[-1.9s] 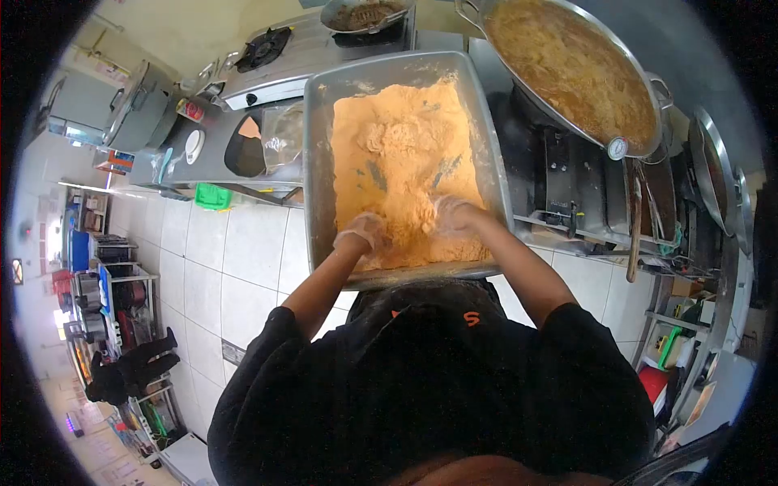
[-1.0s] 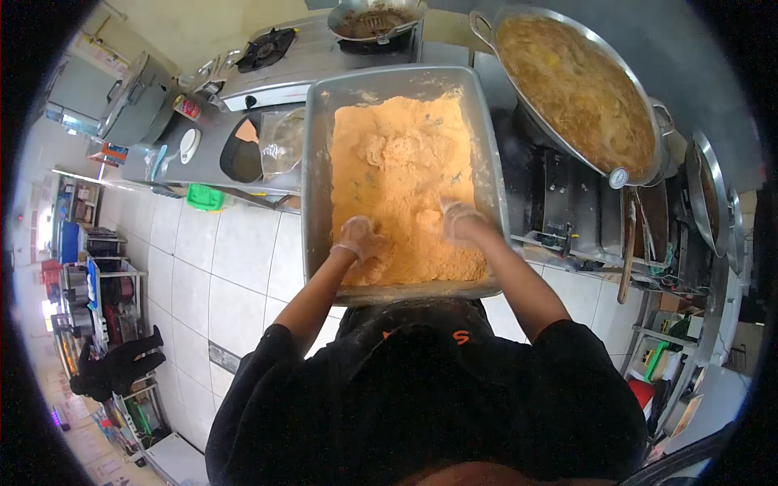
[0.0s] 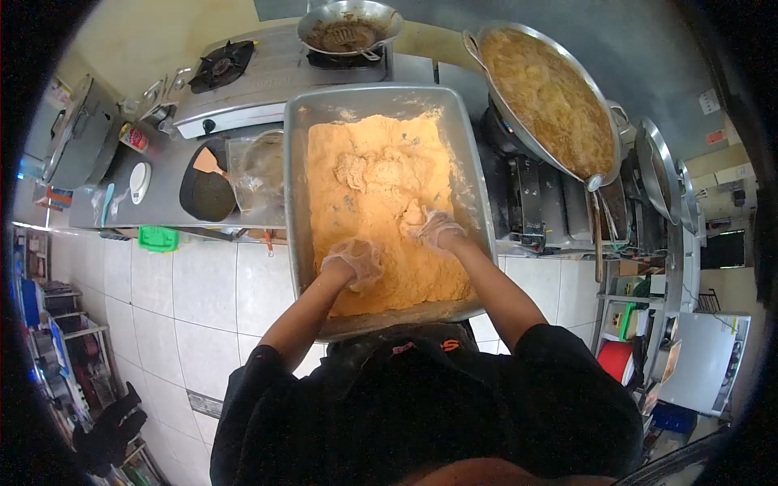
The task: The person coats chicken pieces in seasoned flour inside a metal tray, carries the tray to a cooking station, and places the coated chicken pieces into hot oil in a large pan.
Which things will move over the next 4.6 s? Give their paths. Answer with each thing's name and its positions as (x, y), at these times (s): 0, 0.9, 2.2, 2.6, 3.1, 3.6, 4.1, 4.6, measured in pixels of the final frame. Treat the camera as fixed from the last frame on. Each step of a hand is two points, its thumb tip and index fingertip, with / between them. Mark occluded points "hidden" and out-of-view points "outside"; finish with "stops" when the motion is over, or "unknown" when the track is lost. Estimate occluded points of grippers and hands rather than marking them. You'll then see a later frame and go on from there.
flour-coated chicken piece: (376, 262) (399, 246) hidden hidden hidden hidden hidden hidden
flour-coated chicken piece: hidden hidden hidden hidden (377, 255) (381, 276) (374, 285) (364, 267)
flour-coated chicken piece: hidden hidden hidden hidden (421, 260) (426, 265) (420, 259) (436, 249)
left hand: (377, 270)/(368, 258) (400, 241)/(388, 226) (538, 16)/(534, 3) (366, 184)/(368, 168) (375, 258)/(371, 251) (384, 285)/(380, 272) (379, 283)/(370, 276) (376, 269)/(361, 258)
right hand: (413, 234)/(425, 211) (442, 236)/(440, 229) (594, 49)/(594, 46) (406, 193)/(409, 169) (431, 274)/(420, 256) (446, 273)/(440, 268) (436, 272)/(429, 268) (448, 256)/(436, 246)

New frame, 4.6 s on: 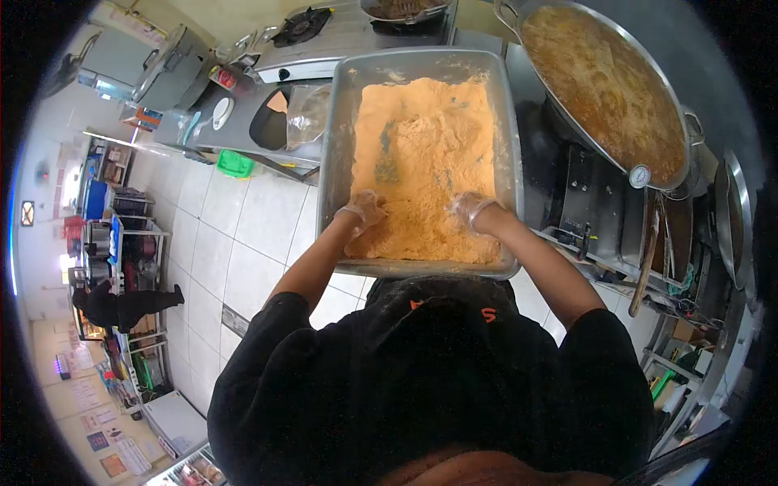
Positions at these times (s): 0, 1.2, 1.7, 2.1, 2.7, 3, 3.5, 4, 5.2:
flour-coated chicken piece: (381, 213) (407, 223) (404, 205) (432, 141) (590, 4) (599, 28) hidden hidden hidden
flour-coated chicken piece: (452, 213) (448, 195) (447, 183) (526, 114) (671, 75) (656, 88) hidden hidden hidden
left hand: (390, 217)/(382, 205) (408, 235)/(412, 224) (403, 201)/(395, 196) (426, 118)/(430, 111) outside (601, 14)/(600, 13) outside (429, 150)/(419, 119) (408, 219)/(408, 192)
right hand: (462, 222)/(454, 210) (448, 194)/(459, 187) (449, 172)/(453, 177) (516, 119)/(530, 119) (676, 53)/(682, 60) (672, 93)/(665, 76) (602, 28)/(592, 23) (443, 144)/(461, 117) (467, 201)/(466, 198)

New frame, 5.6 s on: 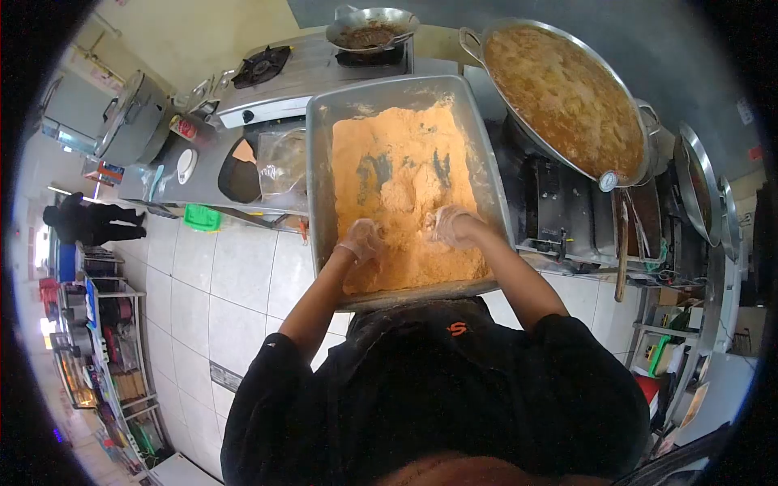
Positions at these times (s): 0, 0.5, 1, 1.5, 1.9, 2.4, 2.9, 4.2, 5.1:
flour-coated chicken piece: (379, 242) (379, 240) (363, 230) (381, 180) (557, 61) (536, 87) hidden hidden hidden
flour-coated chicken piece: (430, 230) (438, 235) (429, 225) (469, 194) (634, 88) (631, 125) hidden hidden hidden
flour-coated chicken piece: (397, 194) (397, 194) (397, 194) (397, 194) (397, 194) (397, 194) (397, 194) (389, 256) (370, 250)
flour-coated chicken piece: (427, 187) (427, 187) (427, 187) (427, 187) (427, 187) (427, 187) hidden (419, 244) (417, 241)
left hand: (387, 256)/(384, 242) (381, 244)/(379, 231) (370, 232)/(361, 226) (381, 185)/(376, 180) (553, 47)/(540, 32) (547, 75)/(538, 65) (401, 178)/(404, 150) (395, 269)/(391, 255) (381, 244)/(375, 238)
right hand: (437, 243)/(437, 230) (456, 232)/(451, 224) (450, 218)/(445, 217) (469, 191)/(476, 182) (653, 94)/(655, 88) (642, 109)/(644, 108) (433, 152)/(440, 130) (438, 261)/(435, 255) (434, 252)/(412, 235)

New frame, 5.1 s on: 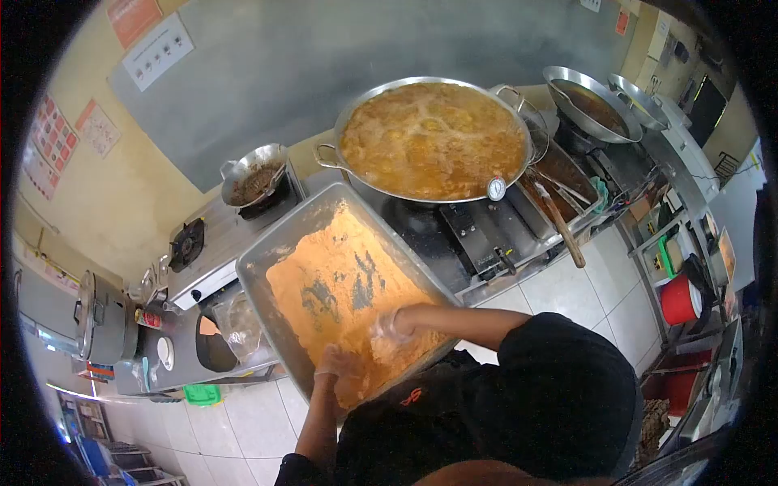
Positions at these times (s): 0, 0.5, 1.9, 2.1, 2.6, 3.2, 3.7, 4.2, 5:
large gray tray of orange flour: (345, 298) (345, 298) (345, 298) (345, 298) (345, 298) (345, 298) (345, 298) (345, 298) (371, 338)
flour-coated chicken piece: (349, 364) (344, 355) (340, 350) (327, 352) (327, 331) (364, 102) hidden hidden hidden
flour-coated chicken piece: (381, 338) (393, 333) (389, 314) (386, 307) (362, 325) (404, 84) hidden hidden hidden
left hand: (353, 356)/(347, 353) (346, 354)/(342, 348) (346, 353)/(337, 353) (329, 351)/(324, 354) (326, 328)/(317, 332) (368, 91)/(350, 94) (370, 93)/(365, 87) (290, 386)/(288, 394) (375, 413)/(363, 400)
right hand: (396, 340)/(371, 337) (398, 341)/(392, 325) (391, 308)/(392, 302) (396, 306)/(393, 301) (366, 317)/(366, 313) (404, 74)/(406, 73) (394, 71)/(391, 68) (441, 293)/(445, 272) (513, 388)/(517, 364)

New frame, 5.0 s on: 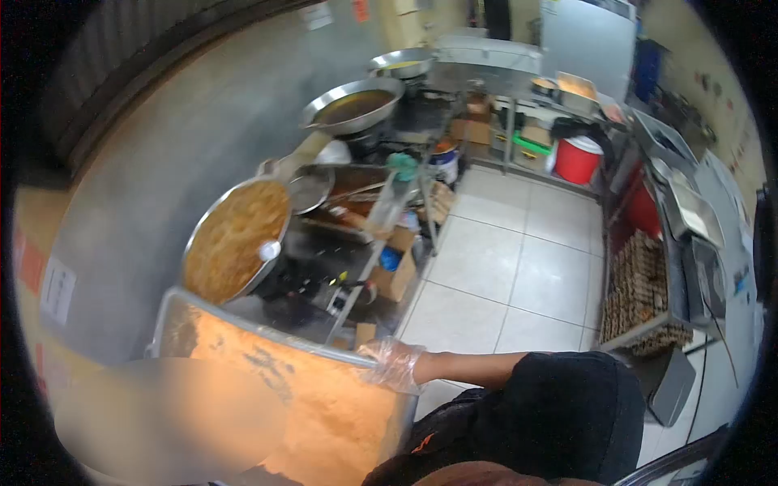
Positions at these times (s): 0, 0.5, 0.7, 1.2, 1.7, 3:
large gray tray of orange flour: (286, 407) (474, 208) (522, 186) (552, 161) (509, 105) hidden
right hand: (363, 377)/(363, 356) (598, 211)/(593, 212) (608, 197)/(608, 203) (604, 161)/(608, 171) (552, 101)/(556, 106) (622, 215)/(616, 214)

